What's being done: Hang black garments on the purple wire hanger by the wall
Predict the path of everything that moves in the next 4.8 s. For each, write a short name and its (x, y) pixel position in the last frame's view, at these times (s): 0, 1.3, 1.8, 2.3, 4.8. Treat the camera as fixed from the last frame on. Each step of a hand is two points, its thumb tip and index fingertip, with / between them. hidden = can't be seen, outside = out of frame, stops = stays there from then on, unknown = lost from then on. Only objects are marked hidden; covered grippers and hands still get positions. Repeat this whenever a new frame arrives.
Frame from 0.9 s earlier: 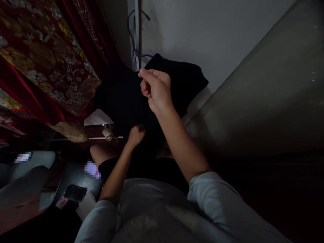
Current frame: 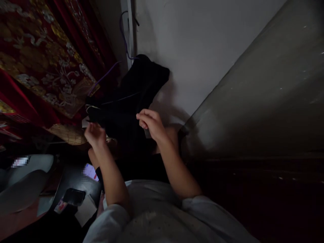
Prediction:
black short-sleeved top: (128, 105) (147, 129) (143, 122) (147, 123) (127, 127)
purple wire hanger: (127, 59) (127, 59) (127, 59) (127, 59) (99, 80)
right hand: (137, 115)/(141, 120) (142, 99)/(138, 91) (138, 84)/(136, 82) (155, 90)/(161, 95) (138, 103)/(135, 103)

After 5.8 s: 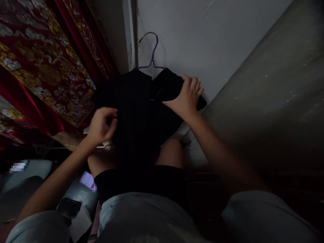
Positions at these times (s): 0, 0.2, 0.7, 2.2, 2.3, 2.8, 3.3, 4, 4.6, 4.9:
black short-sleeved top: (143, 113) (141, 110) (139, 121) (139, 119) (140, 117) (141, 118) (141, 117) (135, 109) (144, 144) (145, 149)
purple wire hanger: (152, 65) (145, 62) (138, 79) stops
left hand: (117, 120)/(117, 109) (136, 126)/(143, 111) (143, 139)/(143, 139) (140, 155)/(143, 149) (140, 154)/(142, 149) (144, 152)/(144, 154) (140, 125)/(139, 119) (73, 107)/(83, 111) (126, 131)/(128, 132) (140, 134)/(142, 133)
right hand: (162, 96)/(179, 78) (158, 94)/(175, 73) (154, 110)/(169, 86) (143, 151)/(145, 154) (143, 151)/(144, 155) (145, 130)/(144, 136) (140, 93)/(140, 104) (137, 125)/(140, 132) (151, 135)/(152, 137) (138, 146)/(138, 140)

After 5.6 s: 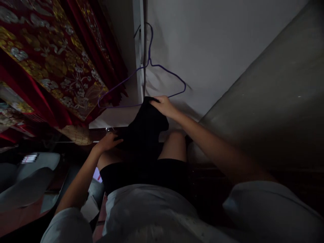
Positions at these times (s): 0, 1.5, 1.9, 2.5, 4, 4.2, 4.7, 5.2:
black short-sleeved top: (144, 132) (168, 109) (160, 111) (153, 124) (151, 115) (147, 108) (146, 106) (149, 106)
purple wire hanger: (149, 68) (149, 59) (152, 58) (119, 79) (142, 65) stops
left hand: (123, 139)/(122, 139) (136, 76)/(134, 75) (128, 80)/(122, 77) (126, 73)/(139, 82) (142, 128)/(141, 131) (142, 135)/(140, 133) (143, 138)/(142, 135) (145, 137)/(147, 139)

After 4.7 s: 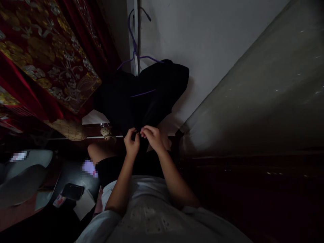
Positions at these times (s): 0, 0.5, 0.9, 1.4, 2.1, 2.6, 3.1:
left hand: (137, 133)/(137, 130) (139, 132)/(141, 133) (145, 135)/(146, 138) (147, 135)/(147, 135) (154, 102)/(150, 100) (150, 99)/(147, 104) (142, 98)/(139, 102)
right hand: (141, 130)/(141, 134) (142, 129)/(141, 135) (146, 60)/(144, 73) (142, 102)/(142, 99) (150, 93)/(145, 86) (146, 96)/(145, 96) (141, 81)/(138, 83)

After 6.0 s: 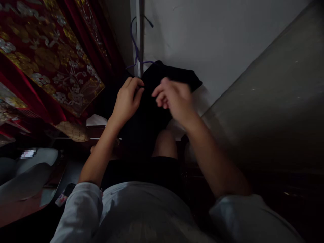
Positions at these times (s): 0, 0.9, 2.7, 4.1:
black short-sleeved top: (144, 108) (142, 110) (141, 130) (144, 128)
left hand: (146, 88)/(145, 89) (131, 87)/(130, 87) (121, 125)/(122, 130) (128, 144)/(126, 140)

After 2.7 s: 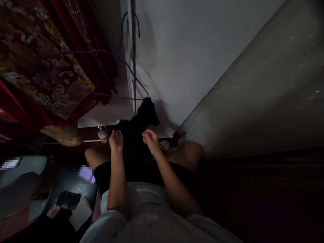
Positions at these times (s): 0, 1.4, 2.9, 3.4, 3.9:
black short-sleeved top: (136, 130) (139, 127) (145, 111) (141, 107) (139, 97)
purple wire hanger: (115, 62) (115, 62) (115, 62) (115, 62) (118, 40)
left hand: (115, 125)/(116, 130) (123, 145)/(121, 141) (111, 78)/(110, 69) (98, 78)/(97, 78) (101, 51)/(111, 55)
right hand: (144, 133)/(144, 135) (139, 90)/(136, 86) unknown

